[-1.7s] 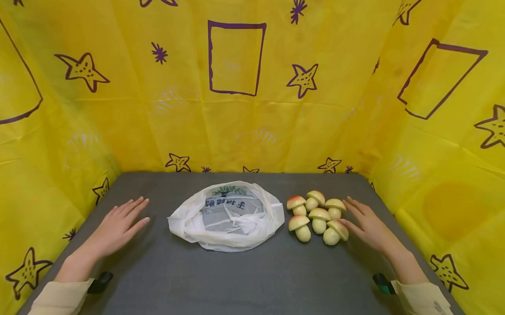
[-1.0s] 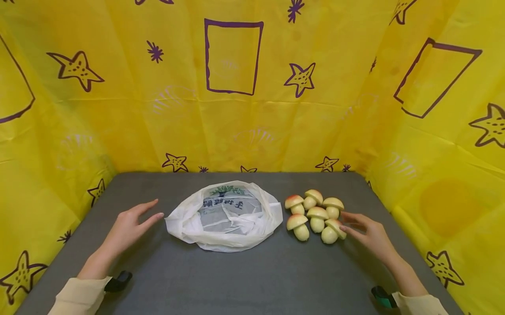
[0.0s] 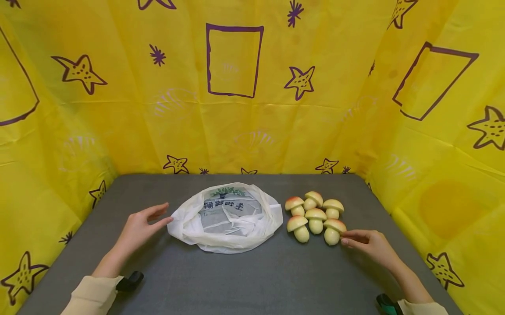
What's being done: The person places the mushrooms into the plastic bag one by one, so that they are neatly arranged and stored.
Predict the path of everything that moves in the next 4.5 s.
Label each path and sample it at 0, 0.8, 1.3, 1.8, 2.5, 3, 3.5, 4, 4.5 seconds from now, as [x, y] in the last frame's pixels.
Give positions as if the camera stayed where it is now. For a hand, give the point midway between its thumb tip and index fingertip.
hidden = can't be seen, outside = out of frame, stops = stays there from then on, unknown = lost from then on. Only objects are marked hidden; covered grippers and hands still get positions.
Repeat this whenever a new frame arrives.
toy mushroom with reddish cap: [334, 231] [334, 231] [335, 230] [334, 230] [335, 229] [335, 225] [332, 219] [318, 211] [307, 209]
right hand: [341, 240] [341, 237] [339, 236] [337, 236] [339, 235] [340, 232] [337, 224] [322, 216] [309, 212]

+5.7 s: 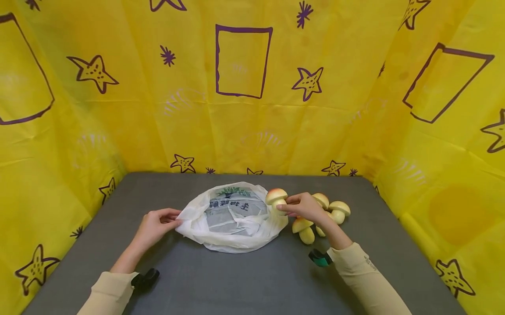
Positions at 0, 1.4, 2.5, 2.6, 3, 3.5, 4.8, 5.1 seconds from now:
toy mushroom with reddish cap: [277, 199] [243, 195] [229, 194] [228, 195] [226, 196] [224, 197] [220, 200] [220, 200]
right hand: [279, 207] [241, 202] [226, 200] [225, 200] [223, 201] [222, 201] [219, 205] [218, 207]

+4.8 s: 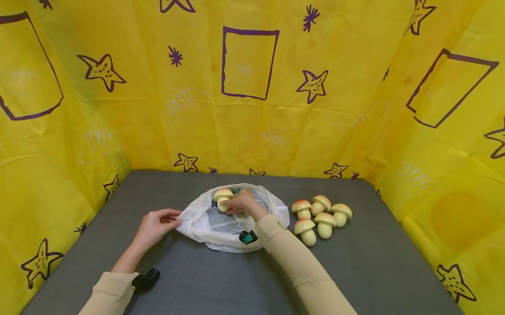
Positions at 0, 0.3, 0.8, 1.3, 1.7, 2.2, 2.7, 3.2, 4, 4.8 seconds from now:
right hand: [222, 204] [221, 206] [221, 208] [225, 207] [230, 202] [239, 196] [255, 192] [277, 188] [313, 192] [336, 199]

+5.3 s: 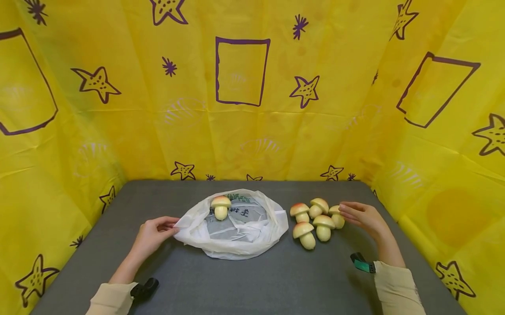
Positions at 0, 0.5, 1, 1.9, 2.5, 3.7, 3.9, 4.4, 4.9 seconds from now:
right hand: [341, 206] [346, 213] [347, 220] [348, 224] [343, 223] [342, 223] [343, 223] [346, 225] [348, 222]

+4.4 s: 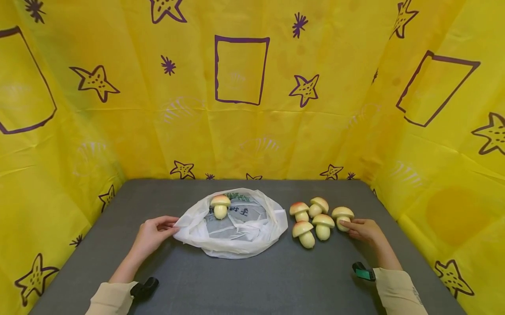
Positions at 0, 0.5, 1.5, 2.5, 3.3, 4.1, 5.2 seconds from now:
toy mushroom with pale yellow cap: [342, 218] [346, 215] [337, 206] [316, 199] [296, 196] [279, 192] [256, 192]
right hand: [346, 224] [348, 222] [338, 212] [317, 205] [296, 201] [278, 198] [254, 200]

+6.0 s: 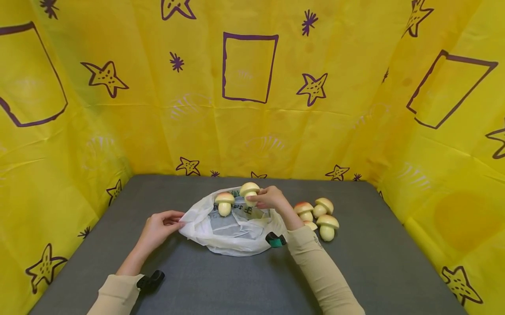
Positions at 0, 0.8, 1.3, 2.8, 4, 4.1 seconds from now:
toy mushroom with pale yellow cap: [250, 193] [246, 197] [246, 200] [242, 203] stops
right hand: [248, 200] [244, 203] [245, 204] [241, 209] [243, 208] [244, 206]

